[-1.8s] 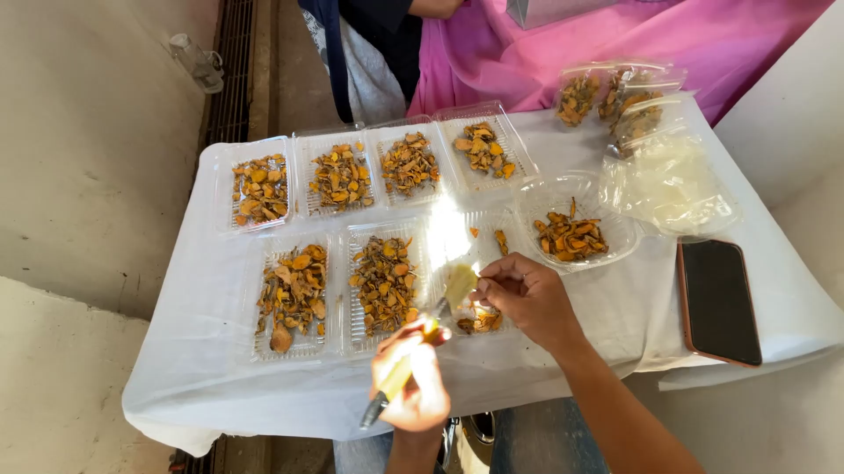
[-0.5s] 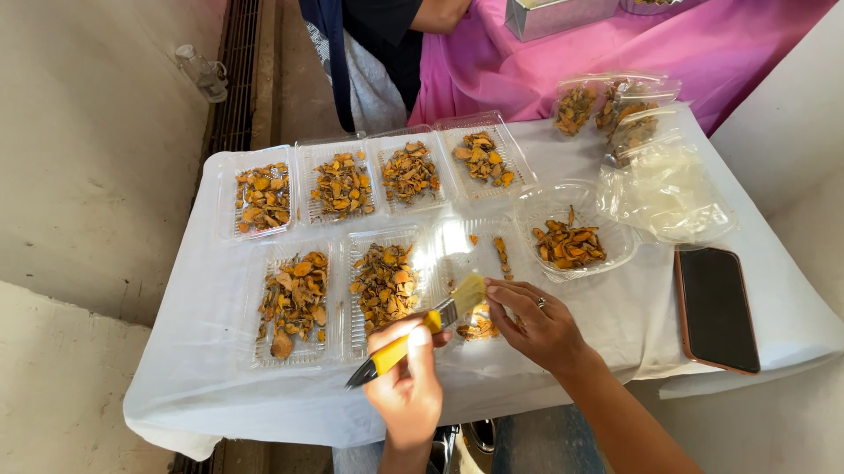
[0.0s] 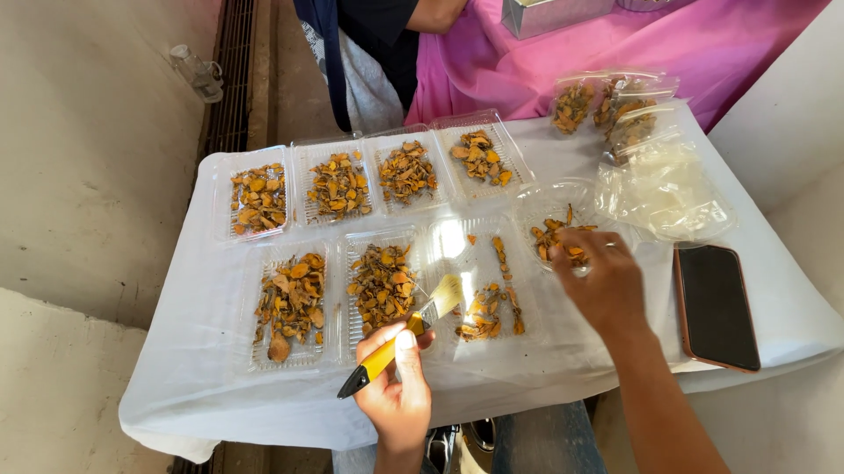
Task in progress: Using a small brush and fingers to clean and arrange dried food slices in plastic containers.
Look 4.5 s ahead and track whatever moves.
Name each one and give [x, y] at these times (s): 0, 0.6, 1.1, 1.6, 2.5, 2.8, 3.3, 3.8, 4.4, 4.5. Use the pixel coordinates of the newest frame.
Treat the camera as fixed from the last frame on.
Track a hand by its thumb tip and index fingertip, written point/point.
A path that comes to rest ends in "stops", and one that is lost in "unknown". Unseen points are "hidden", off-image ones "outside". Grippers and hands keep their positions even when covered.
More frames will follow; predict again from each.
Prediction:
small brush with yellow and black handle: [406, 333] [401, 338] [449, 329] [446, 337] [411, 342] [415, 338] [443, 334] [452, 338] [423, 326] [419, 328]
oblong dried orange slice: [497, 245] [497, 245] [497, 245] [497, 245] hidden hidden [493, 270] [482, 271] [487, 273] [510, 253]
left hand: [408, 342]/[402, 326] [403, 349]/[396, 333] [453, 337]/[456, 327] [447, 339]/[453, 332] [417, 349]/[412, 336] [421, 344]/[417, 333] [448, 337]/[454, 328] [459, 334]/[467, 334] [419, 329]/[443, 338] [417, 331]/[421, 326]
right hand: [556, 253]/[560, 236] [477, 304]/[476, 309] [489, 288]/[489, 284] [505, 276]/[504, 277] [517, 253]/[508, 249] [515, 248]/[502, 241] [501, 275]/[500, 274] [492, 280]/[494, 283] [495, 277]/[491, 273] [519, 262]/[518, 272]

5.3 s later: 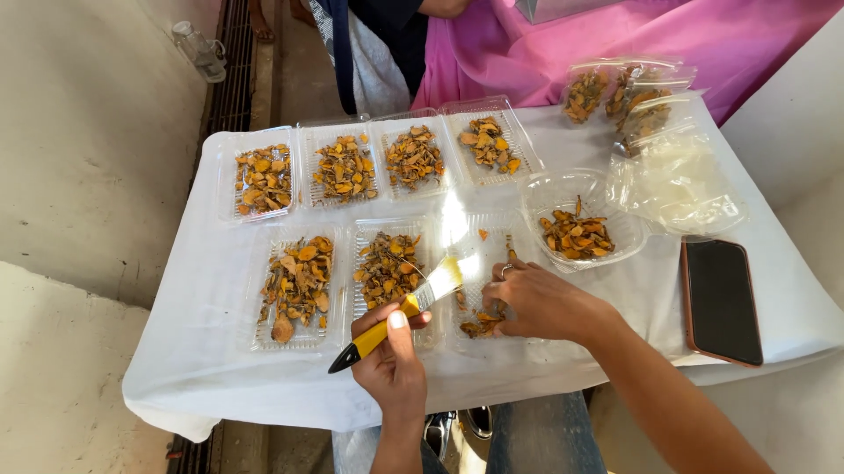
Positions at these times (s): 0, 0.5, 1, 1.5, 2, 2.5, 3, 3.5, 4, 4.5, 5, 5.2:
small brush with yellow and black handle: [400, 315] [398, 312] [401, 317] [430, 316] [409, 326] [432, 316] [447, 325] [384, 322] [391, 325] [438, 328] [432, 308] [444, 300]
dried brownish slice: hidden hidden hidden [477, 290] [471, 285] [483, 283] [487, 268] [473, 269] [462, 269] [480, 266] [481, 263] [484, 260]
left hand: [397, 321]/[396, 310] [397, 319]/[395, 307] [399, 322]/[399, 312] [438, 324]/[432, 308] [411, 336]/[406, 321] [436, 325]/[430, 315] [445, 330]/[447, 320] [383, 329]/[377, 315] [389, 333]/[383, 321] [441, 328]/[443, 319] [439, 312]/[441, 305] [450, 304]/[452, 299]
right hand: [496, 336]/[494, 315] [468, 327]/[466, 292] [482, 310]/[490, 312] [486, 299]/[480, 291] [480, 292]/[480, 295] [495, 290]/[491, 281] [499, 272]/[498, 270] [486, 268]/[481, 261] [469, 281]/[469, 280] [491, 273]/[485, 260] [485, 279]/[484, 256] [492, 274]/[486, 253]

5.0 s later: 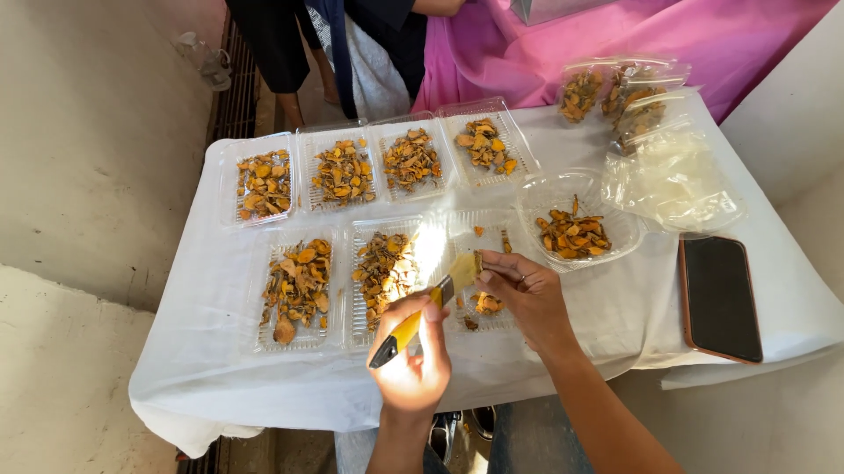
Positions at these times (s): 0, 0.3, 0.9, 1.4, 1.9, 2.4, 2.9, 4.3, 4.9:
small brush with yellow and black handle: [426, 308] [438, 300] [437, 299] [447, 317] [378, 328] [361, 330] [400, 323] [443, 316] [437, 306]
left hand: [433, 312]/[435, 305] [443, 304]/[447, 299] [441, 305]/[444, 299] [444, 314]/[450, 314] [379, 334]/[376, 327] [358, 337]/[354, 326] [399, 331]/[391, 321] [443, 324]/[444, 314] [439, 306]/[442, 300]
right hand: [481, 279]/[480, 257] [488, 274]/[483, 253] [491, 277]/[487, 255] [509, 271]/[504, 250] [491, 227]/[490, 214] [452, 233]/[448, 235] [582, 226]/[580, 233] [491, 286]/[488, 263] [491, 288]/[488, 265]

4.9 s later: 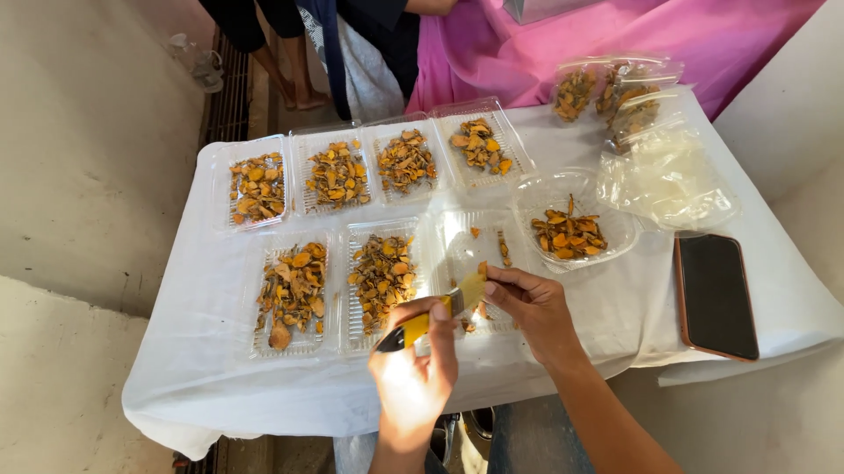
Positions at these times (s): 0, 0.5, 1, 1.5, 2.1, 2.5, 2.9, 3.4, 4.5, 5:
small brush with yellow and black handle: [435, 312] [430, 320] [464, 319] [450, 311] [436, 310] [397, 319] [398, 322] [400, 327] [441, 319] [427, 320]
small dried orange slice: [483, 270] [490, 273] [492, 275] [494, 272] [494, 271] [583, 227] hidden hidden hidden hidden
left hand: [437, 312]/[439, 305] [436, 319]/[438, 316] [466, 326]/[458, 311] [453, 313]/[450, 303] [441, 314]/[441, 305] [399, 326]/[394, 315] [400, 330]/[392, 319] [401, 332]/[396, 322] [438, 322]/[438, 317] [427, 321]/[424, 311]
right hand: [488, 292]/[486, 269] [494, 286]/[493, 269] [494, 284]/[499, 277] [501, 285]/[501, 271] [503, 277]/[503, 270] [590, 232]/[589, 221] [495, 279]/[489, 281] [483, 304]/[487, 306] [502, 268]/[491, 263] [493, 268]/[493, 259]

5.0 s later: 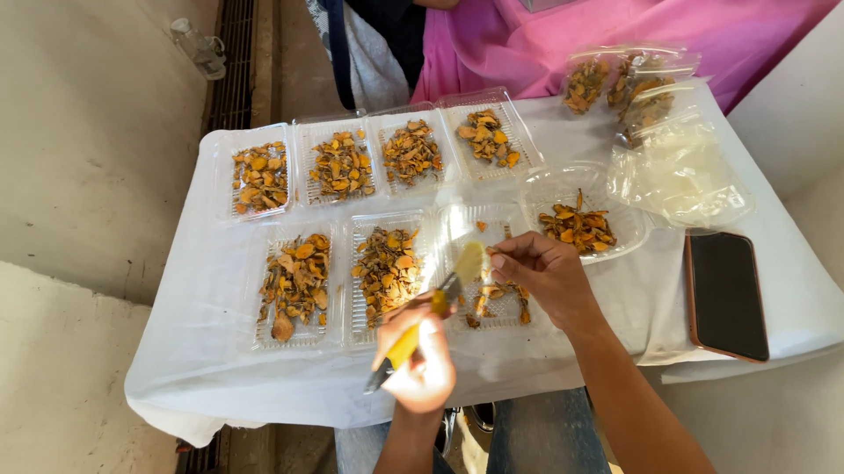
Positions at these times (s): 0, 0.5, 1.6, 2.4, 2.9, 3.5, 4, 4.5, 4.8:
small brush with yellow and black handle: [430, 313] [420, 306] [443, 319] [436, 318] [429, 319] [444, 324] [431, 316] [419, 315] [408, 315]
thin dried slice: [492, 252] [540, 237] hidden hidden hidden hidden hidden hidden hidden
small dried slice fragment: hidden hidden [478, 266] [578, 218] hidden hidden hidden hidden hidden
small dried slice fragment: hidden hidden hidden hidden hidden [493, 264] [486, 273] [582, 216] hidden
left hand: [430, 314]/[427, 304] [426, 313]/[420, 302] [443, 333]/[442, 325] [439, 324]/[436, 313] [439, 326]/[430, 312] [442, 334]/[439, 325] [434, 323]/[430, 310] [424, 320]/[417, 308] [410, 324]/[403, 311]
right hand: [498, 260]/[497, 251] [538, 252]/[541, 239] [483, 269]/[480, 265] [576, 223]/[580, 220] [497, 286]/[492, 284] [497, 270]/[492, 263] [494, 278]/[492, 273] [584, 221]/[591, 225] [500, 296]/[498, 288]

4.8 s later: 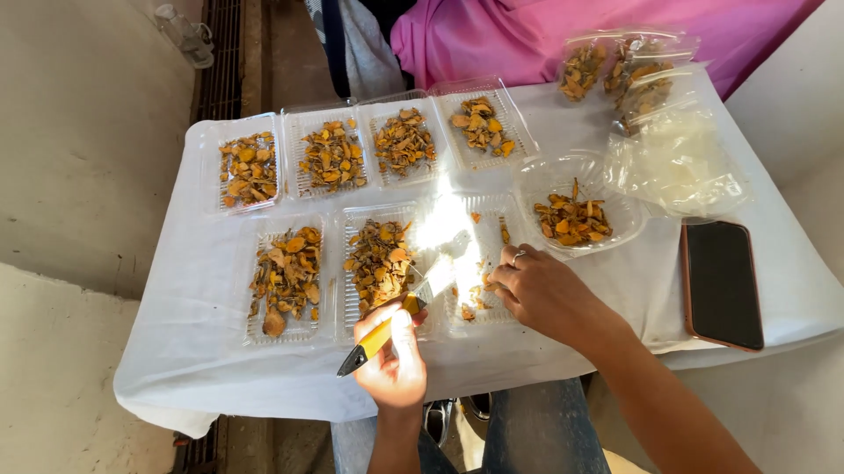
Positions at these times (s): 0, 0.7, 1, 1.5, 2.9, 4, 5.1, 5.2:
small brush with yellow and black handle: [402, 312] [441, 326] [442, 319] [408, 304] [399, 309] [418, 312] [418, 321] [436, 315]
left hand: [404, 321]/[396, 307] [444, 330]/[448, 328] [447, 325]/[449, 322] [401, 317]/[403, 304] [400, 317]/[399, 308] [421, 319]/[417, 308] [421, 330]/[413, 315] [434, 327]/[429, 314]
right hand: [496, 291]/[494, 282] [490, 265]/[493, 261] [493, 267]/[495, 264] [493, 272]/[493, 267] [483, 266]/[488, 269] [525, 240]/[528, 239] [491, 271]/[493, 266] [493, 267]/[490, 263]

